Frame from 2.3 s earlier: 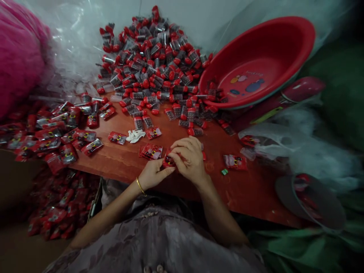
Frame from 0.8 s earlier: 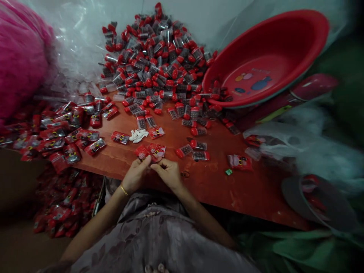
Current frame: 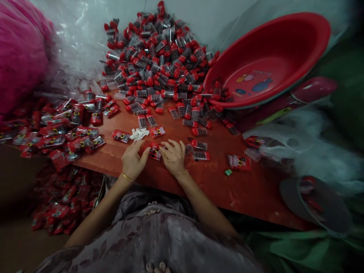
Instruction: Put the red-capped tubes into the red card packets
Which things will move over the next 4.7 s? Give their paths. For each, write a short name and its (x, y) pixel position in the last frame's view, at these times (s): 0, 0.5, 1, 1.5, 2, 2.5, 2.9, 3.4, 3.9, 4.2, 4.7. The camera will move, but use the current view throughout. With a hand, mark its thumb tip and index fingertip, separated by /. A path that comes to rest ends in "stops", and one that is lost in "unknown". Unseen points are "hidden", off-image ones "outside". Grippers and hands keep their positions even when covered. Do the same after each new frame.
red card packet: (155, 152) (161, 143) (167, 141) (169, 144) (171, 147) (177, 155) (171, 150) (178, 148) (175, 148) (177, 142) (173, 147)
red-capped tube: (187, 149) (187, 150) (186, 150) (186, 151) (188, 155) (191, 166) (184, 165) (186, 160) (183, 159) (183, 157) (181, 162)
left hand: (152, 149)/(147, 142) (161, 141)/(161, 145) (166, 138)/(164, 145) (163, 138)/(158, 146) (163, 141)/(159, 148) (168, 146)/(166, 153) (175, 153)/(171, 154) (179, 154)/(177, 158) (177, 151)/(175, 155) (183, 153)/(179, 154) (184, 152)/(177, 156)
right hand: (161, 151)/(157, 149) (166, 143)/(166, 143) (172, 141)/(169, 148) (190, 155)/(185, 145) (186, 160)/(188, 152) (187, 173)/(188, 160) (183, 171)/(184, 159) (181, 166)/(184, 156) (177, 163)/(182, 153) (176, 161)/(180, 152) (171, 164)/(177, 154)

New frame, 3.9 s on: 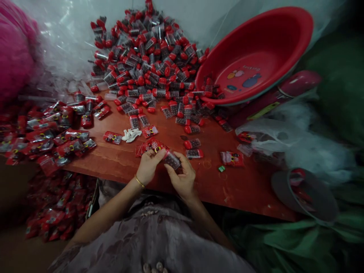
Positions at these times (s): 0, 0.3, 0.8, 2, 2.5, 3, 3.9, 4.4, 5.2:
red card packet: (159, 149) (160, 143) (159, 147) (163, 147) (162, 145) (158, 151) (98, 151) stops
red card packet: hidden hidden hidden hidden hidden hidden (146, 152) (153, 148) (160, 144)
left hand: (166, 151)/(165, 154) (172, 152)/(170, 153) (174, 151)/(167, 155) (175, 152)/(167, 156) (172, 152)/(171, 159) (167, 156)/(170, 161) (109, 145)/(118, 144) (154, 146)/(152, 144) (164, 146)/(162, 147)
right hand: (168, 163)/(172, 153) (168, 161)/(171, 151) (163, 164)/(168, 154) (163, 164)/(172, 154) (170, 162)/(168, 168) (163, 162)/(167, 170) (152, 151)/(149, 148) (158, 149)/(154, 148) (167, 146)/(163, 151)

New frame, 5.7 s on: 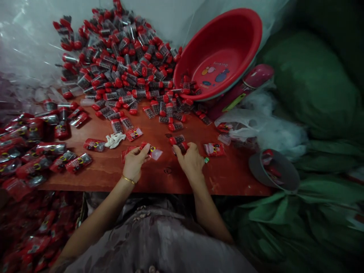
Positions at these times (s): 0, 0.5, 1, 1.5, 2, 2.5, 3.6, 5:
red card packet: (151, 151) (149, 152) (150, 155) (147, 152) (143, 149) (143, 148) (162, 157) (160, 153)
red-capped tube: (183, 147) (180, 147) (171, 166) (161, 161) (154, 160) (154, 161) hidden hidden
left hand: (150, 145)/(147, 149) (145, 146)/(143, 152) (146, 149)/(147, 151) (152, 154)/(151, 154) (151, 153)/(156, 154) (152, 154)/(155, 155) (161, 162)/(162, 154) (158, 162)/(159, 156)
right hand: (177, 147)/(186, 146) (178, 151)/(184, 150) (175, 169)/(173, 168) (164, 164)/(163, 162) (153, 164)/(151, 165) (148, 165)/(148, 164) (166, 159)/(163, 159) (155, 163)/(159, 161)

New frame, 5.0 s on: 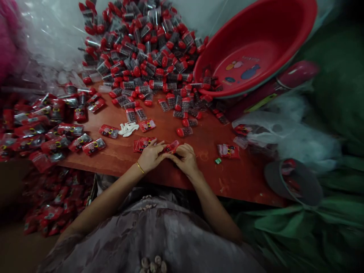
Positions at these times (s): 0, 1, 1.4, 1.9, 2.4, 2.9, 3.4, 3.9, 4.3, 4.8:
red card packet: (171, 147) (172, 149) (172, 148) (175, 147) (173, 149) (175, 150) (174, 153) (90, 144) hidden hidden
left hand: (170, 155)/(170, 150) (170, 154)/(171, 149) (170, 154)/(170, 148) (164, 154)/(170, 148) (163, 154)/(167, 151) (172, 156)/(171, 151) (171, 158)/(169, 154) (98, 149)/(94, 156) (65, 154)/(56, 152) (64, 152)/(50, 141)
right hand: (167, 155)/(170, 155) (175, 154)/(172, 155) (169, 155)/(169, 150) (168, 154)/(169, 150) (166, 155)/(167, 152) (171, 156)/(169, 152) (169, 157)/(169, 154) (130, 156)/(128, 142) (73, 158)/(73, 140) (113, 119)/(116, 117)

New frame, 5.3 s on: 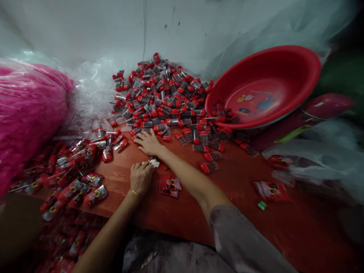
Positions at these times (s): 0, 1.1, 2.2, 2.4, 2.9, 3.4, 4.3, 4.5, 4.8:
red card packet: (169, 162) (169, 162) (168, 164) (171, 166) (185, 171) (194, 180) (195, 190) stops
bunch of white paper strips: (154, 162) (151, 174) (139, 175) stops
left hand: (155, 168)/(155, 166) (150, 174)/(149, 169) (163, 173)/(160, 167) (175, 168)/(173, 165) (186, 173)/(184, 174) (198, 180)/(194, 178) (200, 192)/(191, 188) stops
right hand: (140, 147)/(136, 141) (155, 137)/(152, 130) (173, 168)/(171, 168) (177, 169)/(174, 169) (192, 173)/(188, 175) (202, 178)/(196, 183) (270, 195)/(265, 192) (345, 193)/(341, 189) (338, 190)/(334, 186)

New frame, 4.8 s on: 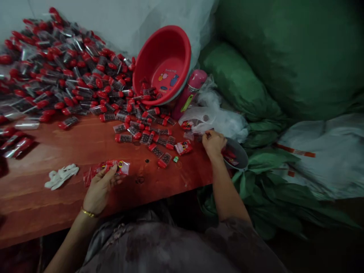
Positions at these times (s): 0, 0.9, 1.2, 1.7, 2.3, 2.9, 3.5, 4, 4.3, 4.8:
red card packet: (119, 167) (118, 171) (117, 170) (114, 170) (114, 172) (114, 170) (110, 168) (105, 169) (110, 171) (112, 176)
red-capped tube: (164, 160) (164, 160) (164, 161) (154, 172) (142, 179) (136, 176) (129, 173) (124, 171) hidden hidden
left hand: (119, 167)/(116, 168) (118, 169)/(117, 169) (115, 168)/(114, 173) (110, 167)/(111, 174) (110, 168)/(115, 168) (122, 173)/(124, 172) (119, 169)/(123, 173) (114, 170)/(122, 176) (116, 176)/(125, 177) (115, 181)/(118, 186)
right hand: (206, 135)/(206, 133) (146, 167)/(143, 164) (171, 165)/(163, 156) (153, 175)/(149, 170) (137, 183)/(135, 182) (128, 180)/(128, 180) (124, 172)/(125, 174) (118, 176)/(126, 175) (111, 183)/(125, 173) (112, 190)/(120, 178)

